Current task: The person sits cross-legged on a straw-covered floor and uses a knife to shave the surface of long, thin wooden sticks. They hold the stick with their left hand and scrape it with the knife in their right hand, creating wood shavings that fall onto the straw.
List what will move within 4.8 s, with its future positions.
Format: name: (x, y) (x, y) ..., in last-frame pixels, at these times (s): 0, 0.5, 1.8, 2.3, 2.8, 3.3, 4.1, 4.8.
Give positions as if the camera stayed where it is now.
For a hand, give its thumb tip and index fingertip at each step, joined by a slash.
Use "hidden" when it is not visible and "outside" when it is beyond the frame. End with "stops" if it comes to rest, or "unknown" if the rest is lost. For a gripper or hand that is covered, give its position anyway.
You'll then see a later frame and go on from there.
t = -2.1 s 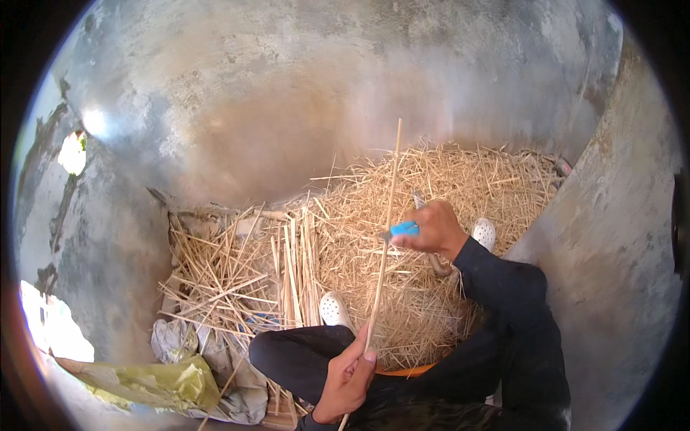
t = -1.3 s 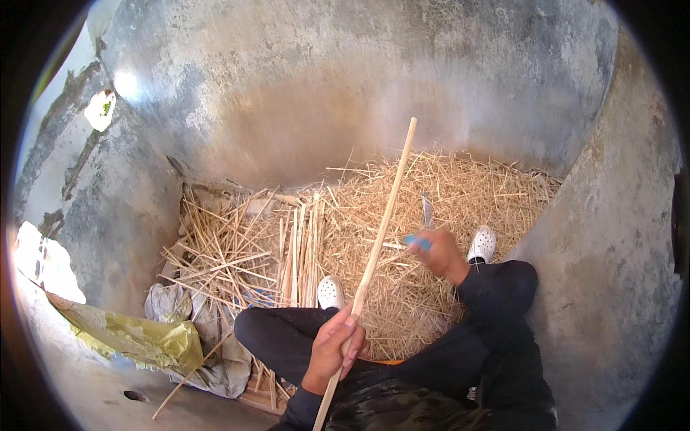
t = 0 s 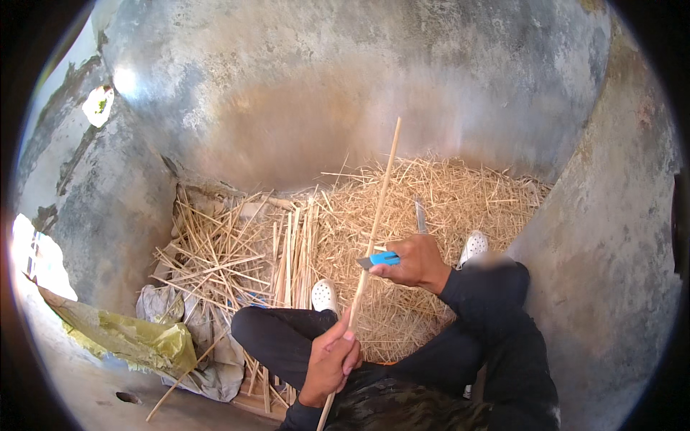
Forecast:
long thin wooden stick: (364, 276) (373, 281) (368, 272) (364, 274) (373, 277) (377, 282) (380, 281) (373, 274)
blue utility knife: (383, 259) (429, 143) (402, 225) (389, 259) (400, 240) (400, 243) (454, 184) (392, 255)
left hand: (353, 334)/(356, 306) (358, 334)/(366, 311) (365, 285)/(377, 287) (360, 279)/(376, 279) (370, 284)/(385, 285) (370, 294)/(386, 296) (369, 298)/(386, 298) (371, 289)/(384, 286)
right hand: (371, 276)/(399, 261) (416, 143)/(442, 161) (399, 231)/(401, 235) (378, 264)/(402, 263) (388, 248)/(407, 248) (389, 250)/(410, 244) (446, 181)/(452, 193) (382, 266)/(406, 261)

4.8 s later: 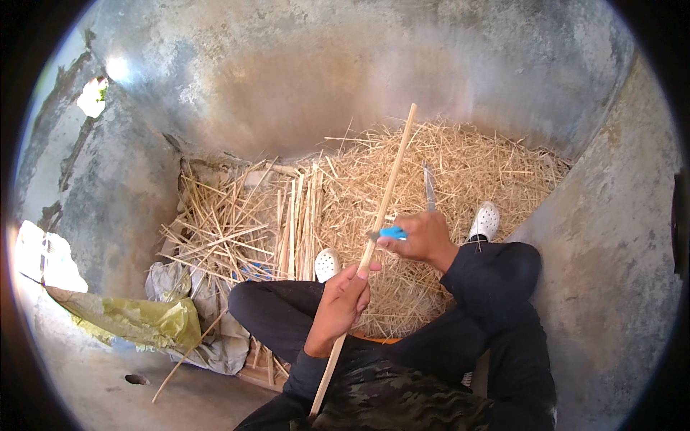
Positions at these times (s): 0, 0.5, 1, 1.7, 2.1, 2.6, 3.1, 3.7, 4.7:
long thin wooden stick: (368, 254) (372, 263) (377, 261) (390, 238) (369, 240) (373, 245) (388, 260) (398, 259) (383, 240)
blue utility knife: (390, 233) (394, 241) (417, 169) (502, 138) (392, 240) (410, 198) (438, 161) (464, 134) (427, 175)
left hand: (364, 272)/(380, 268) (368, 282)/(383, 280) (371, 282)/(386, 279) (376, 265)/(392, 270) (359, 255)/(379, 257) (366, 268)/(383, 268) (378, 288)/(393, 291) (380, 291)/(394, 296) (370, 249)/(382, 263)
right hand: (378, 245)/(407, 239) (382, 251)/(406, 243) (406, 175)/(430, 179) (491, 126)/(496, 148) (384, 243)/(408, 236) (395, 208)/(422, 211) (427, 162)/(445, 172) (457, 132)/(476, 148) (405, 191)/(430, 195)

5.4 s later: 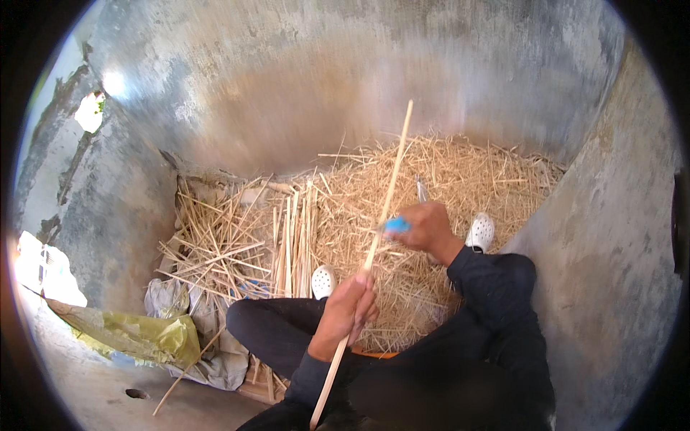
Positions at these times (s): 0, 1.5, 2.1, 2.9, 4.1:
long thin wooden stick: (369, 261) (370, 227) (371, 229) (372, 230) (357, 229)
left hand: (363, 276)/(372, 291) (363, 251)/(373, 261) (358, 257)/(368, 267) (359, 264)/(368, 276) (350, 255)/(360, 263)
right hand: (383, 234)/(413, 222) (376, 245)/(404, 224) (375, 240)/(400, 237) (376, 236)/(408, 224) (376, 241)/(401, 233)

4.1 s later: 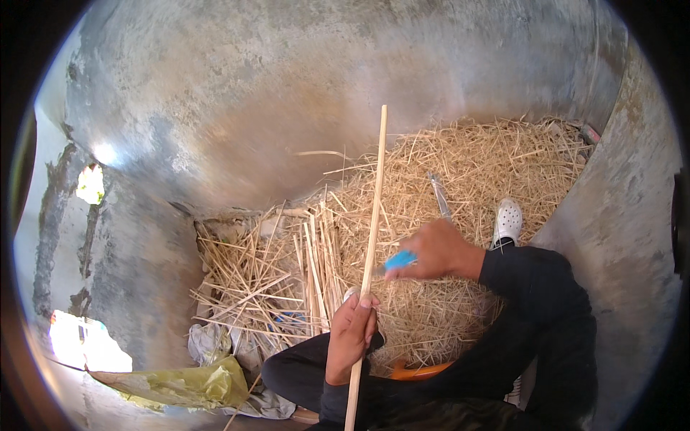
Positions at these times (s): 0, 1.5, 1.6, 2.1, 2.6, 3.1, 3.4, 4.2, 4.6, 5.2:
long thin wooden stick: (369, 268) (418, 285) (419, 285) (430, 296) (372, 270) (381, 281) (384, 278) (369, 280) (380, 269) (381, 274)
blue utility knife: (399, 260) (468, 137) (469, 137) (491, 131) (394, 272) (409, 222) (406, 241) (405, 246) (395, 276) (408, 237)
left hand: (366, 298)/(378, 303) (401, 336)/(412, 345) (401, 337)/(412, 346) (392, 368)/(404, 375) (367, 309)/(379, 312) (382, 313)/(391, 314) (384, 320)/(391, 322) (370, 315)/(382, 315) (374, 311)/(385, 317) (377, 319)/(386, 326)
right hand: (392, 276)/(420, 257) (454, 140)/(480, 155) (454, 140)/(481, 154) (476, 125)/(495, 150) (389, 284)/(415, 263) (395, 243)/(427, 232) (395, 244)/(423, 237) (399, 252)/(423, 241) (390, 282)/(422, 260) (396, 255)/(427, 232)

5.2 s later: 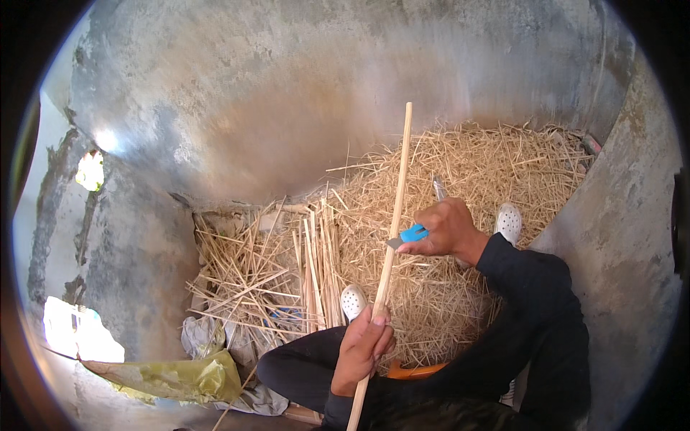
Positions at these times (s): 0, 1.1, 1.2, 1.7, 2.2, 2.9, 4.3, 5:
long thin wooden stick: (386, 269) (383, 274) (381, 270) (378, 272) (402, 283) (396, 285) (384, 283) (400, 298)
blue utility knife: (412, 235) (408, 247) (396, 285) (396, 277) (443, 174) (434, 187) (402, 269) (432, 186)
left hand: (381, 314)/(389, 322) (381, 316)/(388, 318) (380, 316)/(388, 319) (379, 324)/(387, 326) (389, 338)/(396, 344) (389, 348)/(392, 351) (382, 337)/(376, 308) (390, 350)/(385, 320)
right hand: (400, 252)/(430, 231) (394, 269)/(427, 256) (390, 291)/(423, 271) (392, 282)/(418, 264) (420, 196)/(442, 203) (415, 212)/(438, 213) (390, 281)/(422, 262) (409, 208)/(439, 212)

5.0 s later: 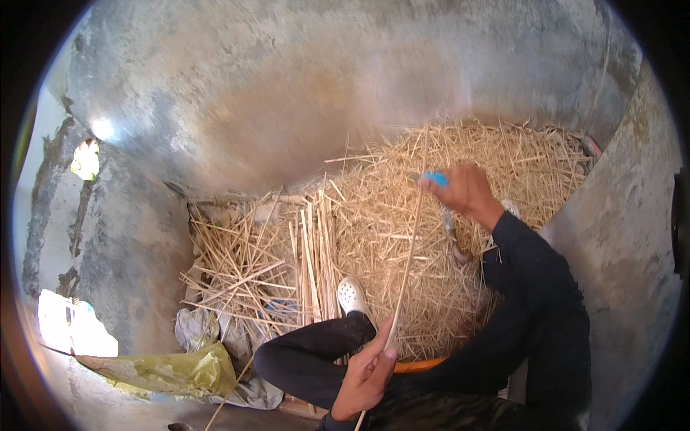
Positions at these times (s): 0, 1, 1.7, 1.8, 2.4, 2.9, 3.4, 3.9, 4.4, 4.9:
long thin wooden stick: (402, 291) (393, 286) (378, 281) (381, 279) (385, 287) (379, 288) (383, 290) (431, 302) (368, 280) (374, 272)
blue utility knife: (433, 179) (414, 229) (427, 211) (402, 267) (404, 257) (405, 250) (405, 246) (485, 127) (384, 290) (398, 253)
left hand: (392, 344)/(386, 314) (390, 356)/(382, 326) (372, 324)/(382, 303) (379, 325)/(381, 300) (391, 333)/(382, 303) (378, 330)/(368, 302) (382, 338)/(376, 310) (399, 375)/(398, 347) (371, 325)/(364, 301) (377, 330)/(366, 300)
right hand: (411, 200)/(440, 205) (407, 233)/(433, 230) (414, 219)/(444, 223) (396, 271)/(427, 257) (397, 256)/(429, 242) (393, 276)/(425, 261) (399, 250)/(422, 238) (466, 127)/(484, 151) (379, 309)/(407, 278) (386, 272)/(414, 254)

